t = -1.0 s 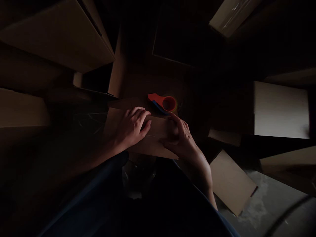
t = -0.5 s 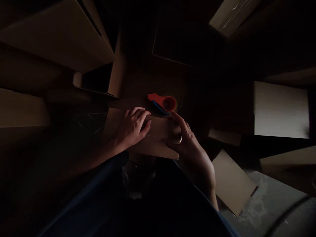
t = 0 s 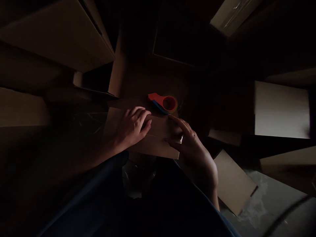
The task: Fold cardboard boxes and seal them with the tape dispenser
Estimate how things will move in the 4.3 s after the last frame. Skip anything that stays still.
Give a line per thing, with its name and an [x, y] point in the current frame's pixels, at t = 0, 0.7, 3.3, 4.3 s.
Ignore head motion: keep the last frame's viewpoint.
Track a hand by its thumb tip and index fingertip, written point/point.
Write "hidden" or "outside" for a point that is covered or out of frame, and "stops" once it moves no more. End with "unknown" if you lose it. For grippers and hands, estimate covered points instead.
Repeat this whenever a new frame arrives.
left hand: [150, 120]/[151, 116] [150, 120]/[151, 116] [126, 126]/[108, 127] [131, 124]/[106, 96]
right hand: [172, 139]/[167, 115] [175, 140]/[168, 116] [165, 136]/[174, 121] [165, 138]/[175, 119]

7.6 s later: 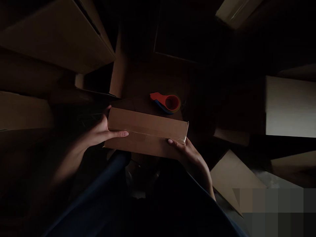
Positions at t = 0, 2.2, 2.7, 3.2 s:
taped cardboard box: [147, 133] [156, 108] [148, 137] [141, 138]
right hand: [168, 139]/[169, 126] [238, 145]/[202, 125] unknown

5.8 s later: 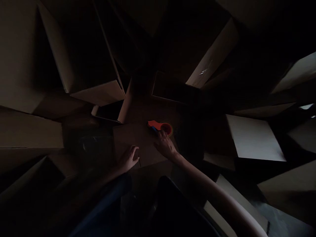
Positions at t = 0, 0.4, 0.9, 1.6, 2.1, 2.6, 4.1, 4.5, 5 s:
red and blue tape dispenser: [161, 128] [162, 129] [163, 125] [165, 124] [166, 127] [167, 129] [182, 123] [175, 139] [175, 139]
untaped folding cardboard box: [141, 143] [141, 145] [143, 144] [142, 144] [141, 144] [141, 144] [157, 134] [157, 130] [156, 130]
left hand: [139, 158]/[140, 149] [134, 172]/[136, 149] [140, 170]/[138, 148] [151, 166]/[152, 146] [149, 166]/[150, 147] [147, 165]/[149, 147] [150, 141]/[143, 127] [149, 132]/[142, 121] [147, 133]/[142, 128]
right hand: [156, 140]/[155, 130] [168, 141]/[163, 131] [169, 135]/[167, 127] [164, 134]/[167, 126] [166, 138]/[168, 128] [168, 141]/[169, 133] [178, 140]/[181, 137] [169, 148]/[171, 142] [170, 152]/[171, 141]

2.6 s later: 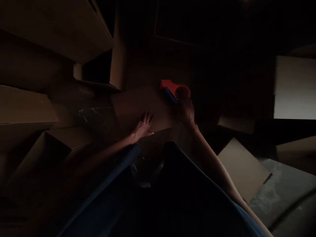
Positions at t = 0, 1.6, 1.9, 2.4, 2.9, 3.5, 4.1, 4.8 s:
red and blue tape dispenser: [175, 92] [197, 81] [184, 103] [184, 103] [184, 102] [188, 101] stops
untaped folding cardboard box: [145, 112] [162, 96] [162, 90] [160, 91] [146, 95] [158, 114] [158, 116] [161, 112]
left hand: [153, 132]/[154, 115] [153, 104]/[142, 88] [151, 91]/[141, 80] [148, 94]/[142, 91] [144, 97]/[126, 112] [159, 118]/[152, 126] [158, 103]/[145, 86] [180, 109]/[176, 73]
right hand: [175, 106]/[177, 97] [189, 103]/[192, 100] [176, 114]/[179, 107] [178, 118]/[180, 106] [176, 115]/[179, 106] [151, 101]/[169, 52] [156, 100]/[164, 73] [160, 95]/[166, 66]

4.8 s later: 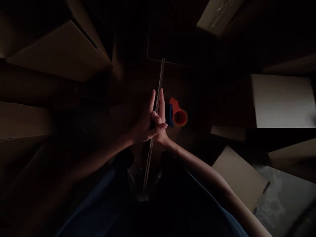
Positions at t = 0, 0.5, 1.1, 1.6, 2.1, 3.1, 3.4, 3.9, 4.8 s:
untaped folding cardboard box: [154, 125] [151, 123] [151, 124] [146, 126] [147, 126] stops
left hand: [169, 124]/[165, 92] [166, 121]/[163, 95] [167, 122]/[167, 97] [155, 122]/[157, 97] [154, 122]/[157, 99] [155, 121]/[153, 95] [153, 122]/[154, 96] [152, 122]/[154, 98] [143, 123]/[142, 93]
right hand: [152, 111]/[156, 86] [150, 111]/[157, 84] [151, 113]/[158, 84] [145, 114]/[151, 85] [147, 116]/[152, 85] [145, 116]/[152, 85] [148, 116]/[153, 86] [149, 116]/[153, 85] [158, 114]/[160, 81]

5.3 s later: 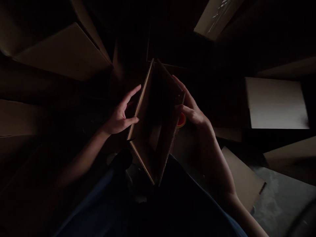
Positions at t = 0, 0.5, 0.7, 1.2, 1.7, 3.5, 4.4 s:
untaped folding cardboard box: [156, 122] [153, 121] [155, 119] [157, 117] [142, 126] [146, 123] [157, 120]
left hand: [144, 120]/[141, 85] [136, 117]/[131, 81] [134, 117]/[127, 81] [130, 107]/[134, 102] [134, 108]/[138, 105] [107, 107]/[94, 122] [126, 115]/[126, 120]
right hand: [176, 108]/[171, 75] [180, 107]/[176, 80] [189, 104]/[185, 81] [202, 107]/[206, 84] [176, 115]/[181, 93] [182, 117]/[179, 93] [187, 103]/[187, 86]

